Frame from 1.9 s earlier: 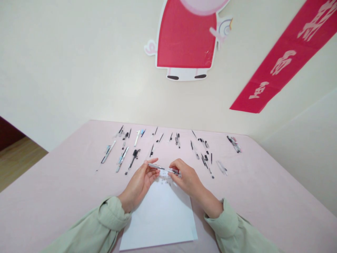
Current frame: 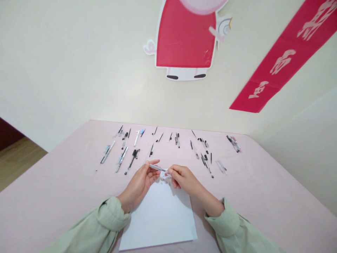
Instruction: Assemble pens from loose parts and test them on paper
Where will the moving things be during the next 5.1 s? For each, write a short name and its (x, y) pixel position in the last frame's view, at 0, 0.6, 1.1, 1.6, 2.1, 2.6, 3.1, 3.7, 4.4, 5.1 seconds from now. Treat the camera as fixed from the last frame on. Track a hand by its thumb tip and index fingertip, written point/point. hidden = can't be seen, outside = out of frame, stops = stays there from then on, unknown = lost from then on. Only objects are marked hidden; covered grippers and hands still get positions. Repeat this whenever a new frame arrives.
clear retractable pen: (164, 170) (164, 170) (164, 170) (165, 172) (164, 171) (164, 172) (171, 163) (171, 164) (172, 162) (180, 158)
left hand: (150, 162)/(158, 161) (150, 162)/(158, 162) (151, 163)/(158, 161) (153, 163)/(159, 161) (152, 162)/(160, 161) (151, 162)/(160, 162) (161, 170)/(163, 167) (162, 171)/(163, 167) (160, 169)/(161, 165) (177, 248)/(185, 219)
right hand: (169, 171)/(169, 178) (168, 173)/(167, 178) (168, 174)/(166, 176) (168, 172)/(165, 182) (167, 176)/(166, 177) (167, 175)/(167, 183) (183, 155)/(174, 159) (183, 156)/(176, 159) (186, 153)/(179, 156) (188, 153)/(183, 155)

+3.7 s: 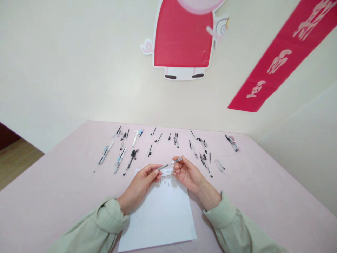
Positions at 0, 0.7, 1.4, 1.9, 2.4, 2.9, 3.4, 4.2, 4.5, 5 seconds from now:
clear retractable pen: (170, 164) (171, 162) (179, 158) (182, 153) (182, 151) (182, 152) (181, 160) (177, 161) stops
white paper sheet with writing: (159, 209) (159, 209) (160, 203) (161, 198) (172, 194) (170, 181) (169, 179) stops
left hand: (160, 171)/(162, 167) (159, 169)/(160, 165) (176, 248)/(184, 218) (182, 223)/(185, 219) (191, 215)/(195, 208) (181, 194)/(188, 190) (181, 216)/(189, 200) (180, 214)/(185, 203) stops
right hand: (181, 156)/(175, 159) (185, 153)/(177, 156) (187, 152)/(182, 154) (193, 148)/(186, 150) (192, 149)/(186, 149) (188, 150)/(182, 151) (176, 159)/(174, 158) (167, 163)/(168, 166) stops

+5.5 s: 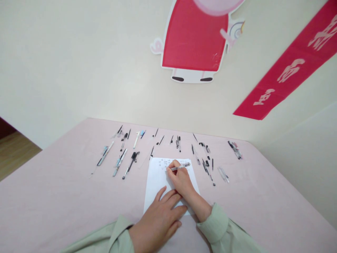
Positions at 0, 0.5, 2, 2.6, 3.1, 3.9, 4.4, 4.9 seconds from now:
clear retractable pen: (179, 167) (179, 168) (180, 167) (184, 165) (181, 168) (192, 171) stops
left hand: (181, 224)/(188, 214) (181, 223)/(187, 214) (181, 224)/(187, 215) (180, 223)/(186, 214) (180, 222)/(187, 214) (175, 220)/(187, 213) stops
right hand: (169, 169)/(169, 172) (170, 169)/(170, 172) (171, 169)/(171, 172) (172, 165)/(173, 169) (182, 159)/(180, 159) (200, 151)/(197, 166) (201, 150)/(194, 163) (198, 152)/(197, 166)

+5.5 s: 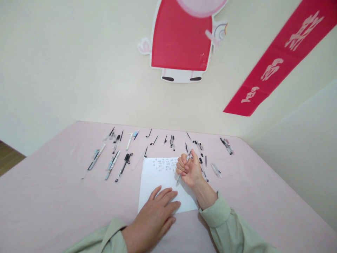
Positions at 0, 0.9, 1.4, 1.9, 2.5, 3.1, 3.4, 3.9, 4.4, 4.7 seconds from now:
clear retractable pen: (184, 168) (165, 168) (234, 155) (248, 165) (237, 149) stops
left hand: (171, 217)/(182, 208) (166, 188)/(170, 176) (168, 192)/(172, 185) (169, 194)/(174, 190) (170, 195)/(175, 191) (171, 195)/(175, 193) (173, 197)/(176, 201) (173, 199)/(175, 206) stops
right hand: (191, 149)/(187, 164) (163, 168)/(158, 172) (232, 161)/(229, 162) (246, 170)/(248, 168) (240, 156)/(238, 155) (243, 157)/(243, 153) (239, 160)/(238, 158) (198, 154)/(196, 155) (188, 151)/(188, 151) (189, 151)/(188, 151)

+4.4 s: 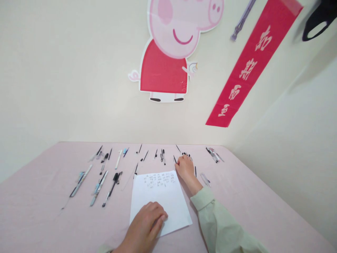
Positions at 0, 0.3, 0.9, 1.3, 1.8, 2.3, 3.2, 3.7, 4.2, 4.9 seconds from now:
black ink refill: (175, 160) (174, 160) (147, 190) (148, 191) (147, 191) (151, 193) (154, 196) (153, 198) (153, 196) (153, 194)
left hand: (166, 215)/(166, 225) (166, 215)/(167, 225) (149, 187)/(153, 192) (152, 189)/(154, 194) (152, 190)/(153, 195) (154, 193)/(157, 197) (157, 198)/(159, 204) (157, 196)/(159, 203) stops
right hand: (178, 164)/(178, 164) (179, 164)/(178, 164) (158, 190)/(158, 190) (187, 163)/(185, 162) (170, 159)/(171, 159) (164, 167)/(162, 164) (156, 178)/(156, 181) (155, 184)/(154, 187) (153, 188)/(153, 189) (185, 161)/(183, 163)

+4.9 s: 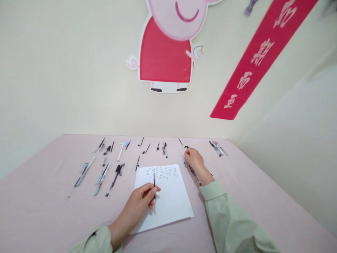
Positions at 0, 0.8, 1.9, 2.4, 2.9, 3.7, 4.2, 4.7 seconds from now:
transparent pen barrel: (182, 155) (170, 161) (140, 186) (140, 189) (138, 185) (137, 181) (142, 184) (144, 184)
left hand: (158, 188)/(160, 193) (156, 184)/(158, 189) (138, 176)/(141, 171) (137, 176)/(139, 174) (139, 176)/(139, 169) (146, 179)/(145, 178) (151, 182)/(151, 183) (152, 181)/(151, 183)
right hand: (188, 154)/(186, 156) (172, 163)/(171, 163) (159, 191)/(159, 195) (163, 198)/(161, 203) (162, 199)/(161, 203) (161, 197)/(160, 201) (159, 194)/(159, 199) (159, 193)/(155, 196)

